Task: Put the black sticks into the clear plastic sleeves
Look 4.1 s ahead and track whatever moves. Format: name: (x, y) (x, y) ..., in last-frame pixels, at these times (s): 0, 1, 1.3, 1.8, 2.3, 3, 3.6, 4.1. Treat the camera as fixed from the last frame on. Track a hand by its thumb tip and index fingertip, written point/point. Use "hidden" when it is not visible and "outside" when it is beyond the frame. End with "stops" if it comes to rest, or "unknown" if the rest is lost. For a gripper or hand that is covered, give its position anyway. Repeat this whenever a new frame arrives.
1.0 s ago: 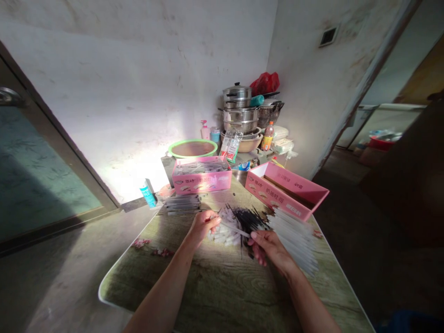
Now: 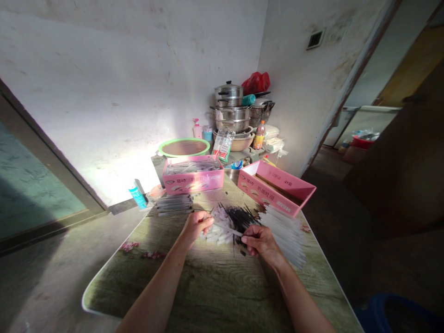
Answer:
left hand: (214, 220)/(212, 225) (210, 216)/(208, 221) (212, 218)/(212, 220) (197, 208)/(196, 210) (214, 219)/(215, 218) (217, 218)/(209, 227) (216, 218)/(215, 223) (212, 216)/(209, 220)
right hand: (241, 237)/(245, 239) (248, 230)/(247, 231) (248, 226)/(245, 237) (272, 220)/(272, 226) (252, 224)/(250, 232) (244, 231)/(244, 244) (243, 230)/(239, 243) (240, 235)/(240, 248)

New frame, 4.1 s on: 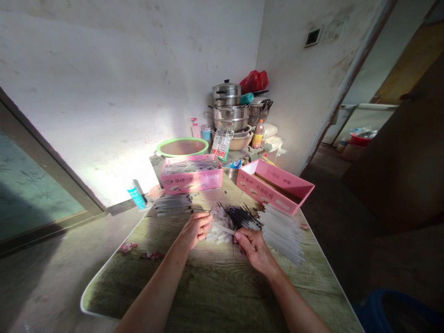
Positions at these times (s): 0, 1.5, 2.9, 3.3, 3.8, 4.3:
left hand: (210, 215)/(208, 219) (178, 215)/(181, 210) (213, 216)/(213, 207) (213, 219)/(215, 217) (212, 218)/(212, 220) (211, 217)/(211, 219)
right hand: (239, 234)/(239, 247) (277, 219)/(279, 216) (252, 226)/(251, 233) (248, 225)/(247, 234) (245, 228)/(245, 237) (244, 228)/(242, 240)

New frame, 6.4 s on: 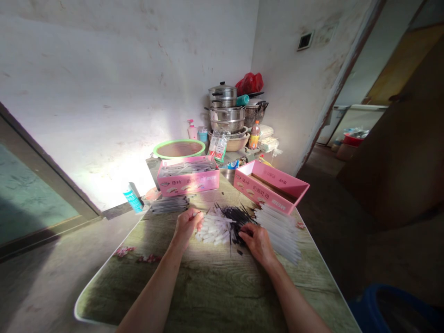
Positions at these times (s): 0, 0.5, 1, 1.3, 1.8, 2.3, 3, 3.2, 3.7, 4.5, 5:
clear plastic sleeve: (221, 219) (224, 222) (214, 215) (225, 224) (223, 225) (222, 226) (225, 222) (230, 216) (273, 213) hidden hidden
left hand: (204, 214)/(203, 219) (205, 215)/(203, 218) (200, 212)/(199, 214) (212, 220)/(214, 219) (211, 216)/(207, 226) (209, 214)/(206, 223) unknown
right hand: (241, 232)/(240, 233) (243, 227)/(241, 232) (248, 223)/(247, 225) (241, 224)/(236, 241) (239, 230)/(238, 242) (236, 232)/(237, 244) (239, 232)/(238, 241) (246, 226)/(243, 230) (283, 220)/(283, 216) (272, 218)/(273, 215) (269, 219)/(268, 216)

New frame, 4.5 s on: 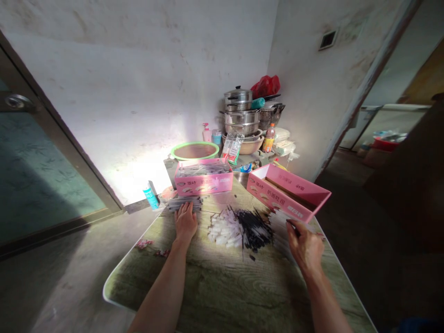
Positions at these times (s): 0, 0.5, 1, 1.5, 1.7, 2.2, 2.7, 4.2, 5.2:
clear plastic sleeve: hidden hidden hidden hidden hidden (207, 221) (218, 227) (239, 230) (238, 225)
left hand: (193, 214)/(193, 203) (194, 217)/(195, 207) (193, 218)/(195, 216) (198, 221)/(198, 218) (198, 221)/(199, 219) (211, 216)/(213, 212) (220, 219)/(223, 207) (223, 222)/(221, 224) (219, 219)/(217, 222)
right hand: (289, 225)/(290, 222) (285, 226)/(284, 223) (284, 226)/(283, 223) (282, 226)/(282, 224) (281, 226)/(280, 224) (272, 228)/(268, 226) (253, 236)/(249, 243) (252, 237)/(253, 242) (260, 231)/(260, 237)

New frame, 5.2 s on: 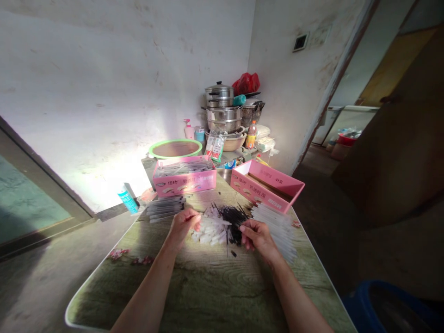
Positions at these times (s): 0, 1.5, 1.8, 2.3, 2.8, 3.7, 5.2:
clear plastic sleeve: (221, 222) hidden hidden (216, 220) (259, 212) hidden hidden
left hand: (201, 218)/(200, 221) (192, 211)/(190, 212) (193, 211)/(191, 211) (201, 218)/(201, 218) (195, 214)/(196, 212) (183, 216)/(185, 215) (203, 220)/(205, 215)
right hand: (242, 226)/(242, 231) (271, 215)/(269, 219) (285, 215)/(282, 216) (242, 226)/(239, 221) (263, 217)/(263, 216) (252, 222)/(251, 219) (244, 222)/(244, 232)

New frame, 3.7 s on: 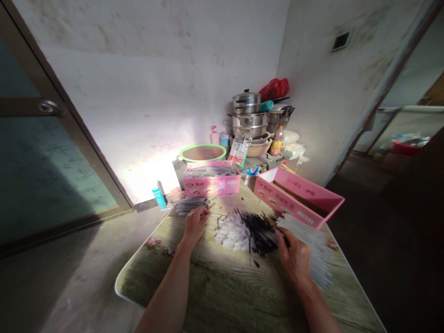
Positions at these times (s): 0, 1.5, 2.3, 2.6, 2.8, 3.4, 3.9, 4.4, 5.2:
left hand: (208, 217)/(210, 216) (228, 224)/(229, 219) (232, 226)/(233, 224) (229, 221)/(228, 228) (230, 221)/(227, 228) (228, 220)/(226, 227) (226, 218)/(223, 225) (228, 220)/(226, 227) (213, 210)/(213, 216)
right hand: (279, 233)/(278, 230) (270, 232)/(270, 243) (267, 236)/(266, 245) (263, 238)/(262, 245) (262, 237)/(260, 248) (261, 242)/(263, 243) (261, 245)/(260, 245) (263, 237)/(258, 239) (275, 238)/(272, 239)

